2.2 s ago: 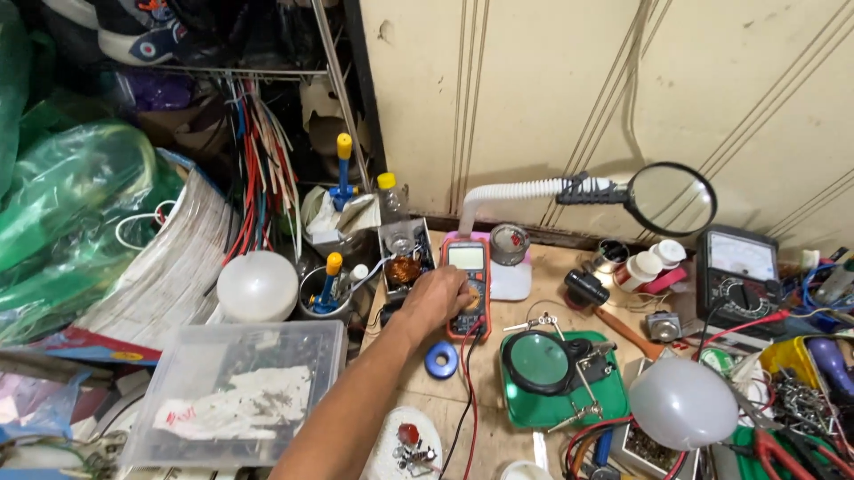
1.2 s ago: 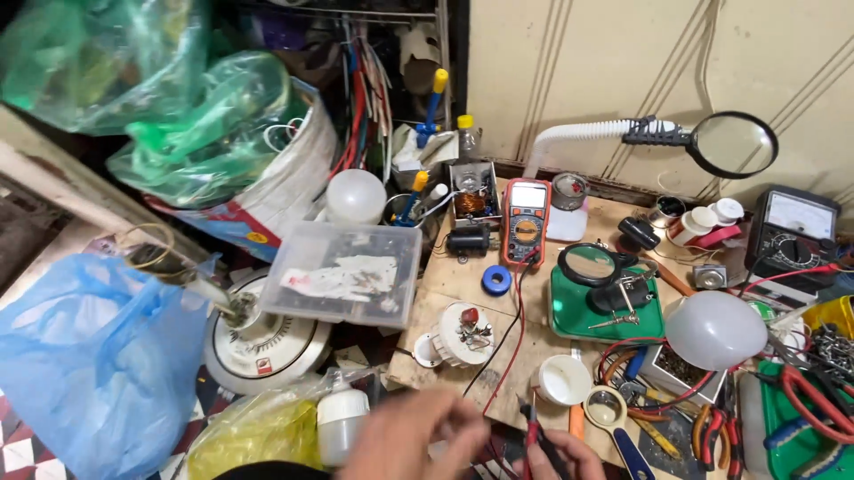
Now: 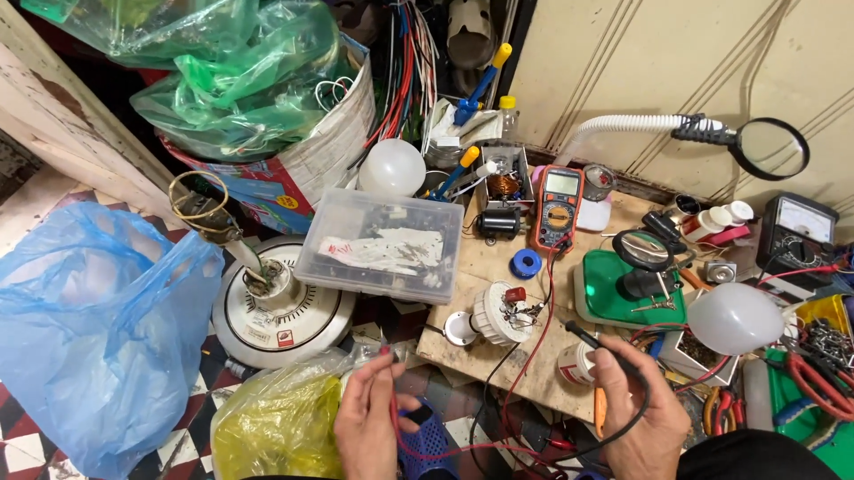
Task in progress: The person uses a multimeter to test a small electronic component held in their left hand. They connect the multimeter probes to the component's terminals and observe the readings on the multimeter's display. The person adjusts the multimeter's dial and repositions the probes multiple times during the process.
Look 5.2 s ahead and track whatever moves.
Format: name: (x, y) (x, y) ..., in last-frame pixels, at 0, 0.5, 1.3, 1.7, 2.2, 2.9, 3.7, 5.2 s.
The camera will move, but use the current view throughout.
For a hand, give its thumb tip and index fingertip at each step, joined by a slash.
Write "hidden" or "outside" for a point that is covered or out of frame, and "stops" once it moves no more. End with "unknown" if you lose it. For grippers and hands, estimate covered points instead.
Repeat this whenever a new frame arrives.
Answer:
red multimeter probe: (387, 367) (464, 333) (487, 309) (496, 311) (507, 309) (504, 300) stops
black multimeter probe: (595, 344) (611, 320) (613, 329) (622, 331) (629, 330) (631, 332) (635, 337) (618, 338)
left hand: (391, 379)/(397, 359) (466, 359)/(477, 322) (495, 311)/(490, 301) (502, 313)/(494, 305) (513, 312)/(504, 305) (511, 302)/(505, 295) (507, 299)/(499, 294) (514, 300)/(511, 298)
right hand: (604, 354)/(606, 340) (618, 332)/(621, 322) (634, 340)/(624, 330) (638, 341)/(626, 332) (648, 343)/(635, 332) (651, 348)/(636, 334) (653, 353)/(636, 340) (639, 355)/(626, 341)

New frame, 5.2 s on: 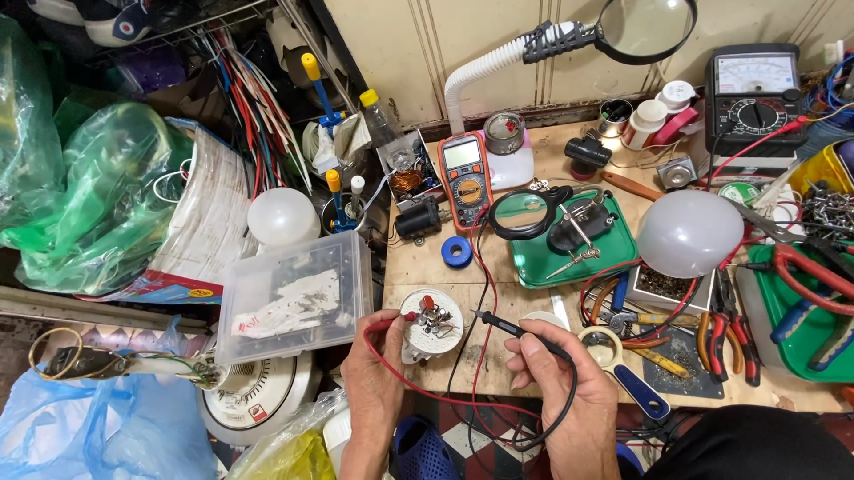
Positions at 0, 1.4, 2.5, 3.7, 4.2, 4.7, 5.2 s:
black multimeter probe: (507, 327) (505, 327) (504, 328) (511, 346) (501, 347) (507, 335) (500, 330)
right hand: (530, 341)/(521, 325) (526, 341)/(520, 323) (524, 341)/(519, 326) (530, 354)/(526, 343) (521, 355)/(520, 344) (525, 341)/(528, 330) (516, 340)/(517, 332)

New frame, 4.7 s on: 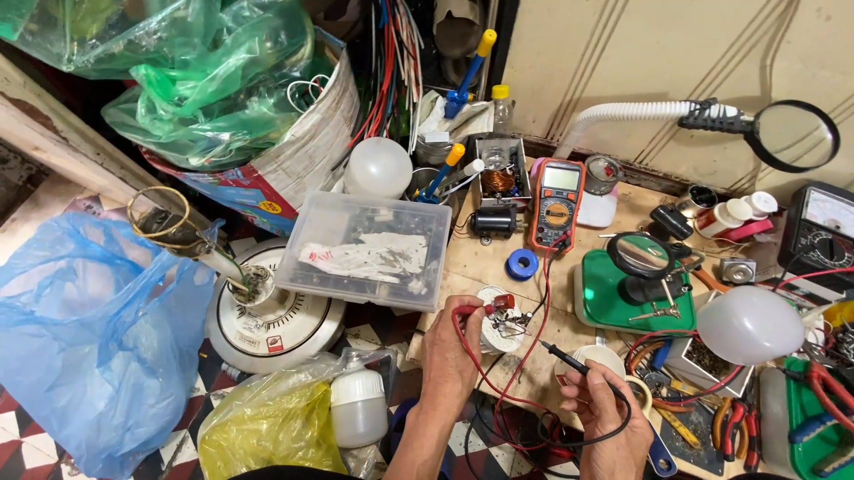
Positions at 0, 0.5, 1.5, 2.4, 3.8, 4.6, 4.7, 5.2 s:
red multimeter probe: (475, 311) (476, 310) (474, 310) (494, 319) (484, 318) stops
black multimeter probe: (571, 361) (579, 356) (565, 344) (587, 346) (568, 337) (562, 335) stops
left hand: (479, 311)/(479, 307) (479, 310)/(480, 309) (480, 315)/(481, 311) (497, 321)/(493, 313) (490, 321)/(484, 313) stops
right hand: (594, 373)/(589, 363) (598, 370)/(593, 362) (595, 351)/(587, 351) (594, 353)/(587, 345) (593, 336)/(571, 346) (582, 330)/(567, 333) stops

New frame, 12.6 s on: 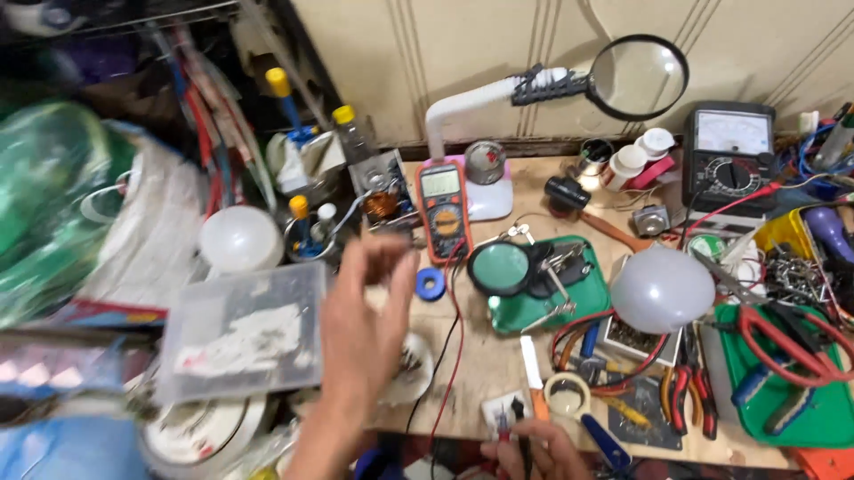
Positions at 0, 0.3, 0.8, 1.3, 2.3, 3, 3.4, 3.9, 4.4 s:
red multimeter probe: (504, 440) outside outside outside outside (303, 469) (303, 444) (307, 433) (335, 402)
black multimeter probe: (523, 440) (504, 463) outside outside (489, 373) (518, 359) (505, 360) (465, 412) (460, 395)
white plastic cup with label: (506, 412) (506, 412) (506, 412) (506, 412) (499, 376) (515, 367) (502, 367) (503, 375) (503, 375)
left hand: (414, 266)/(411, 249) outside outside outside outside/(355, 466) (305, 466)/(312, 442) (307, 441)/(311, 421) (310, 424)/(324, 410) (346, 396)/(356, 388)
right hand: (498, 441)/(516, 431) (477, 473)/(491, 452) outside outside (513, 411)/(487, 406) (549, 410)/(514, 390) (540, 416)/(500, 394) (478, 443)/(467, 426) (470, 411)/(469, 389)

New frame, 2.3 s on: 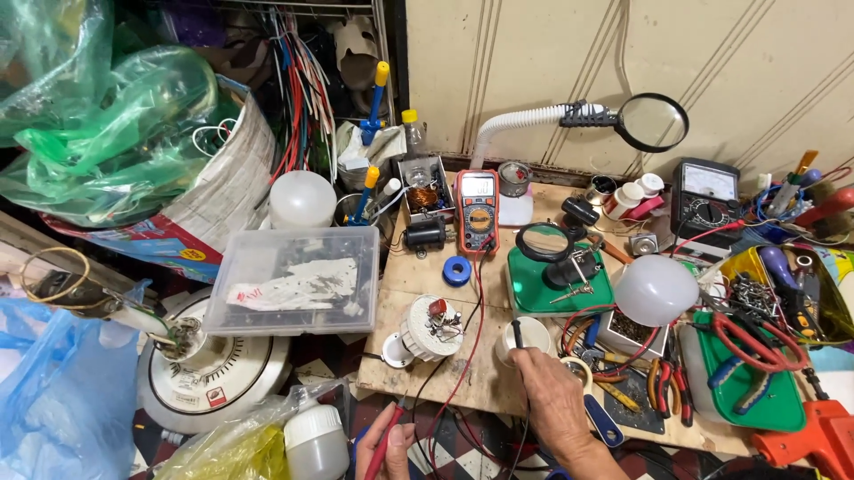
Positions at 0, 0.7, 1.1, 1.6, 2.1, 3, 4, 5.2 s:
red multimeter probe: (386, 435) (367, 381) (372, 358) (378, 349) (400, 329) (408, 320) stops
black multimeter probe: (518, 336) (539, 332) (528, 331) (514, 344) (499, 343) stops
left hand: (396, 429)/(389, 409) (374, 376)/(373, 363) (381, 352)/(377, 343) (386, 337)/(389, 335) (412, 323)/(415, 324) (419, 315)/(418, 318) (418, 309)/(414, 317) (423, 308)/(422, 314)
right hand: (535, 371)/(515, 362) (562, 378)/(534, 357) (554, 381)/(524, 357) (525, 367)/(514, 358) (509, 355)/(505, 342) (511, 349)/(503, 345) stops

